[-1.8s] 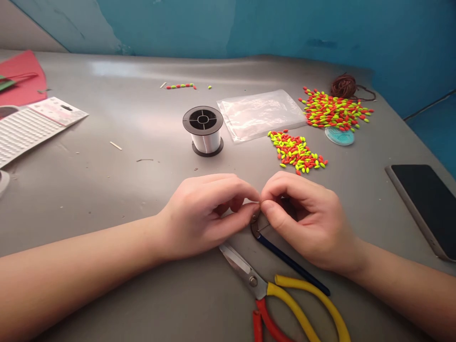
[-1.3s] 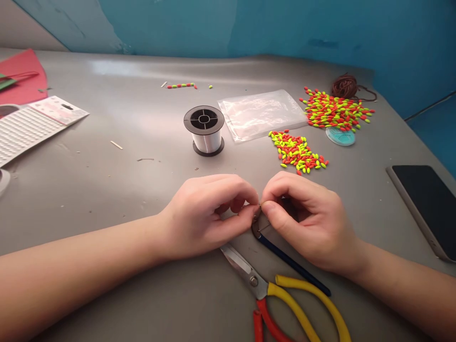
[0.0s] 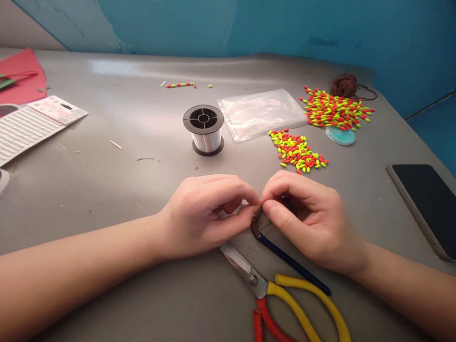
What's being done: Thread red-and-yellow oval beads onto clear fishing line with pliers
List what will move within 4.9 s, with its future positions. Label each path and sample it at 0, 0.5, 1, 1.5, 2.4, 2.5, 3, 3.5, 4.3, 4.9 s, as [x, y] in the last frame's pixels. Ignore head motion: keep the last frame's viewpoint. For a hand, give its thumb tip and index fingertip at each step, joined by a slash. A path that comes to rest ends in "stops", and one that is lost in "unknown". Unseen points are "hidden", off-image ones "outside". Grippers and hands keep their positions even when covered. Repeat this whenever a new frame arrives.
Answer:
blue-handled pliers: [264, 228] [264, 228] [264, 228] [264, 228] [264, 228] [264, 228] [265, 224] [279, 218] [286, 206] [282, 205]
fishing line strung with red and yellow beads: hidden hidden hidden hidden hidden hidden [217, 204] [207, 216] [215, 220] [214, 222]
left hand: [249, 204]/[253, 210] [249, 205]/[254, 211] [249, 204]/[255, 210] [249, 204]/[254, 209] [248, 207]/[252, 211] [248, 207]/[252, 210] [255, 207]/[250, 203] [252, 205]/[240, 206] [251, 208]/[239, 207] [253, 210]/[241, 209]
right hand: [266, 202]/[266, 213] [265, 202]/[266, 212] [266, 203]/[266, 212] [266, 204]/[265, 213] [268, 204]/[270, 214] [270, 202]/[272, 211] [277, 254]/[278, 221] [293, 230]/[295, 229] [270, 203]/[277, 195] [268, 203]/[275, 196]

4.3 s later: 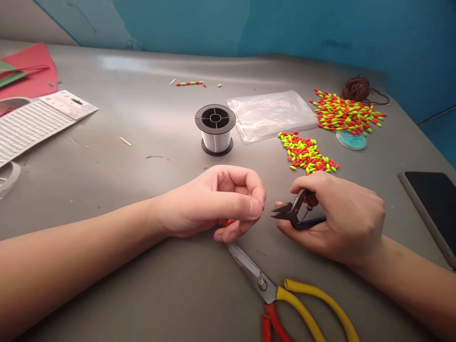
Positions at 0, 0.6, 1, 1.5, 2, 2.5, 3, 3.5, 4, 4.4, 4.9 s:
blue-handled pliers: [299, 211] [295, 210] [295, 210] [295, 210] [296, 208] [295, 205] stops
left hand: [267, 212]/[255, 210] [270, 214]/[257, 213] [272, 213]/[257, 214] [275, 215]/[257, 214] [273, 220]/[254, 216] [275, 219]/[255, 215] [274, 202]/[261, 203] [267, 205]/[257, 208] [267, 202]/[257, 208] [276, 203]/[261, 206] [279, 216]/[263, 212]
right hand: [281, 207]/[290, 199] [279, 206]/[288, 200] [278, 203]/[291, 200] [282, 199]/[291, 203] [290, 199]/[293, 207] [294, 196]/[293, 203] [293, 194]/[297, 200] [293, 194]/[294, 200] [295, 192]/[296, 200] [289, 194]/[294, 195] [286, 197]/[290, 195]

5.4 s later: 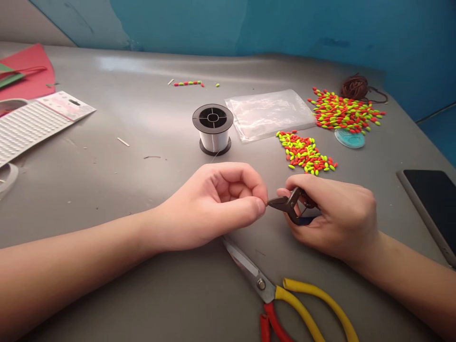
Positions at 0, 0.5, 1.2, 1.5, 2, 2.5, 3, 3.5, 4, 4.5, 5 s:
blue-handled pliers: [295, 205] [297, 206] [296, 205] [287, 201] [279, 208] [275, 224] stops
fishing line strung with red and yellow beads: hidden hidden hidden hidden hidden [240, 200] [243, 201] [239, 200] [260, 193] [267, 206] [255, 214]
left hand: [271, 213]/[260, 211] [270, 205]/[260, 212] [273, 218]/[258, 208] [246, 177]/[240, 183] [249, 211]/[254, 217] [254, 207]/[261, 209] [257, 207]/[265, 211] [257, 206]/[263, 209] [257, 196]/[262, 203] [259, 211]/[260, 223] [254, 220]/[247, 236]
right hand: [289, 196]/[290, 202] [291, 196]/[291, 204] [288, 196]/[289, 200] [275, 202]/[280, 192] [266, 207]/[272, 196] [269, 202]/[271, 199] [276, 208]/[273, 209] [292, 201]/[290, 212] unknown

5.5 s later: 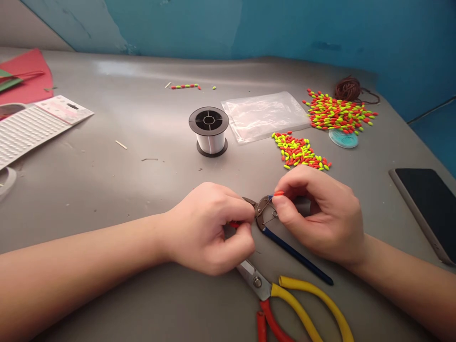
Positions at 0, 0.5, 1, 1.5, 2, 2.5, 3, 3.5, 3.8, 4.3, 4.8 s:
fishing line strung with red and yellow beads: [238, 223] [238, 220] [243, 201] [253, 197] [255, 208] [251, 216] [251, 218] [249, 190] [258, 192] [260, 196] [254, 210]
left hand: [242, 231]/[226, 236] [243, 228]/[232, 238] [241, 207]/[256, 197] [252, 202]/[261, 198] [245, 211]/[257, 213] [241, 222]/[251, 225] [239, 222]/[252, 226] [251, 198]/[255, 190] [255, 198]/[258, 193] [254, 203]/[258, 201] [244, 217]/[252, 219]
right hand: [278, 196]/[281, 202] [278, 194]/[281, 198] [279, 196]/[280, 190] [269, 199]/[269, 201] [274, 195]/[273, 198] [278, 191]/[279, 194] [279, 190]/[280, 193] [276, 195]/[276, 185] [269, 197]/[266, 190] [272, 196]/[267, 198] [273, 198]/[271, 201]

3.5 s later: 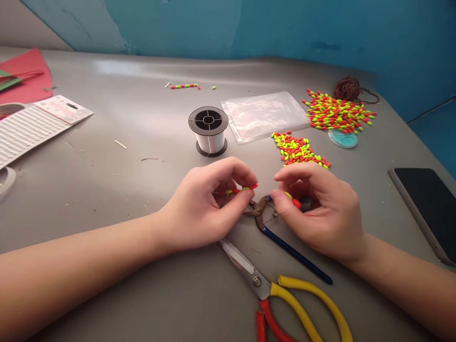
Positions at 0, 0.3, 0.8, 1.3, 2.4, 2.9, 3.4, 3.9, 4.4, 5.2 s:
fishing line strung with red and yellow beads: [249, 189] [258, 191] [260, 195] [254, 209] [260, 205] [256, 191] [262, 195] [266, 195] [268, 197] [271, 195]
left hand: [251, 197]/[255, 189] [255, 197]/[257, 192] [253, 202]/[257, 201] [244, 216]/[252, 218] [237, 230]/[243, 233] [252, 198]/[258, 192] [260, 208]/[258, 194] [251, 204]/[257, 201] [244, 216]/[253, 219] [232, 236]/[234, 232]
right hand: [276, 194]/[276, 184] [268, 197]/[266, 189] [272, 195]/[266, 198] [273, 197]/[271, 201] [277, 194]/[276, 198] [277, 195]/[274, 188] [270, 199]/[263, 194] [273, 198]/[270, 197] [275, 198]/[272, 200] [277, 197]/[275, 199]

